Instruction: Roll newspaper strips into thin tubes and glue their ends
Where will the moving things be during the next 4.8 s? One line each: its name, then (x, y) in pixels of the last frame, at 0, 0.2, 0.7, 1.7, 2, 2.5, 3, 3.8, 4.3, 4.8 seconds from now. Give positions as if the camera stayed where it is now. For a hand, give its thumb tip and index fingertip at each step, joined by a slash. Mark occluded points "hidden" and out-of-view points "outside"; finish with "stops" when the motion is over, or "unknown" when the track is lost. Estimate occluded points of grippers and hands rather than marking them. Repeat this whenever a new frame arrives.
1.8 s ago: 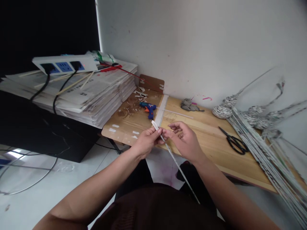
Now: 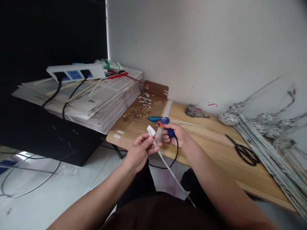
thin rolled paper tube: (169, 169) (173, 171) (177, 175) (175, 173) (173, 172) (173, 173) (171, 172) (165, 168) (162, 168) (158, 166)
blue hot glue gun: (163, 123) (176, 121) (194, 133) (185, 136) (188, 133) (183, 136) (181, 134) (177, 133) (174, 131) (169, 128)
left hand: (154, 137)/(152, 137) (157, 137)/(155, 137) (161, 136)/(160, 135) (157, 136)/(159, 131) (156, 135)/(158, 131) (155, 135)/(157, 131) (154, 135)/(154, 132) (148, 135)/(149, 132) (146, 134)/(146, 132) (143, 134)/(143, 132)
right hand: (163, 124)/(159, 126) (177, 122)/(169, 125) (193, 140)/(184, 141) (183, 145)/(177, 146) (186, 142)/(178, 144) (180, 145)/(175, 146) (179, 142)/(174, 143) (174, 142)/(169, 143) (171, 140)/(167, 141) (166, 135)/(164, 137)

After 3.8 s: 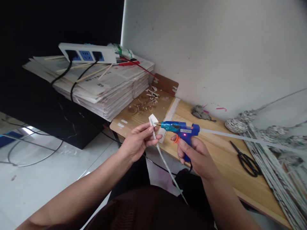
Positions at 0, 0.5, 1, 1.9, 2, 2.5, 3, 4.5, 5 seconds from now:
thin rolled paper tube: (166, 164) (163, 163) (160, 161) (150, 155) (150, 155) (156, 155) (173, 133) (183, 152) (184, 154)
blue hot glue gun: (184, 131) (182, 129) (177, 125) (159, 110) (160, 108) (155, 108) stops
left hand: (153, 129)/(155, 126) (151, 127)/(151, 125) (148, 127)/(148, 125) (139, 127)/(139, 126) (140, 127)/(141, 126) (145, 125)/(145, 125) (166, 120)/(165, 120) (179, 145)/(177, 145) (180, 147)/(177, 147)
right hand: (180, 140)/(174, 140) (177, 137)/(171, 138) (172, 131)/(169, 133) (156, 116)/(155, 113) (156, 115)/(156, 110) (155, 107)/(153, 114) (174, 135)/(173, 131) (183, 156)/(180, 157) (186, 157)/(182, 166)

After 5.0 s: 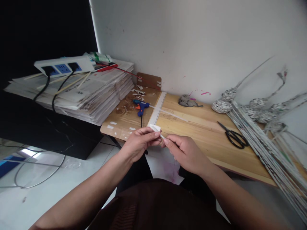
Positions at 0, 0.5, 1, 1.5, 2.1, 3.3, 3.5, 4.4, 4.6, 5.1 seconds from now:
thin rolled paper tube: (165, 139) (180, 161) (165, 142) (184, 166) (181, 162) (191, 162) (188, 151) (274, 143) hidden hidden
left hand: (160, 133)/(159, 134) (160, 135)/(160, 135) (161, 136)/(161, 135) (162, 136)/(163, 137) (166, 136)/(166, 135) (179, 139)/(177, 138) (176, 129)/(171, 128) (151, 124)/(148, 122) (157, 130)/(154, 128) (152, 141)/(158, 132)
right hand: (166, 140)/(165, 149) (164, 141)/(162, 152) (166, 144)/(165, 152) (169, 143)/(167, 156) (168, 147)/(165, 153) (183, 145)/(180, 159) (190, 149)/(180, 158) (267, 131)/(262, 131) (264, 130)/(263, 127) (197, 130)/(192, 129)

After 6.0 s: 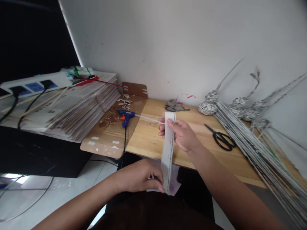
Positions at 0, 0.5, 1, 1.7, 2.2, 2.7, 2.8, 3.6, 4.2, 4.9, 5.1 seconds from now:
long newspaper strip: (168, 152) (173, 148) (168, 145) (167, 141) (169, 136) (168, 138) (168, 138) (169, 141) (169, 138) (172, 140) (172, 140)
long newspaper strip: hidden hidden hidden hidden (163, 135) (161, 136) (161, 136) (162, 139) (153, 125) (144, 116) (141, 121)
left hand: (165, 190)/(165, 189) (169, 112)/(165, 114) (165, 106)/(163, 104) (162, 104)/(160, 98) (167, 110)/(166, 111) (166, 107)/(161, 108) (167, 108)/(162, 108) (168, 112)/(169, 111) (155, 98)/(153, 98) (153, 97)/(151, 96) (153, 98)/(150, 95)
right hand: (168, 119)/(161, 121) (163, 115)/(163, 121) (170, 106)/(173, 101) (165, 113)/(168, 121) (168, 113)/(170, 117) (172, 116)/(166, 111) (172, 115)/(168, 108) (167, 115)/(167, 119) (175, 112)/(177, 117) (172, 112)/(173, 116) (172, 112)/(173, 117)

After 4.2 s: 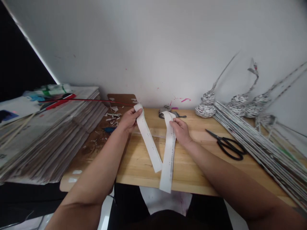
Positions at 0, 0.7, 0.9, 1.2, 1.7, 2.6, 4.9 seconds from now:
long newspaper strip: (148, 140) (136, 130) (135, 135) (135, 139) (133, 129) (139, 116) (133, 115)
left hand: (145, 110)/(144, 109) (143, 108)/(141, 107) (143, 109)/(140, 105) (141, 122)/(136, 113) (141, 111)/(139, 104) (159, 124)/(161, 121) (156, 114)/(151, 111)
right hand: (171, 122)/(174, 127) (167, 123)/(169, 127) stops

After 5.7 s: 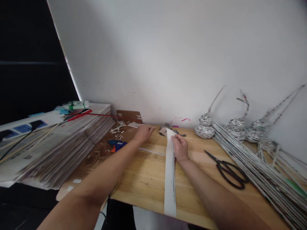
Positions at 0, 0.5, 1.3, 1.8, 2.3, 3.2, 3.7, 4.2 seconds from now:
long newspaper strip: (170, 172) (170, 166) (169, 168) (168, 181) (169, 181) (153, 164) (166, 167) (164, 170)
left hand: (155, 128)/(153, 132) (170, 130)/(168, 128) (166, 144)/(164, 149) outside (157, 169)/(162, 163) (151, 137)/(154, 136) (167, 147)/(169, 147) (173, 148)/(172, 150)
right hand: (172, 137)/(174, 142) (174, 135)/(173, 139) (172, 136)/(167, 140) (168, 140)/(167, 137) (168, 141)/(166, 139) (162, 142)/(161, 158) unknown

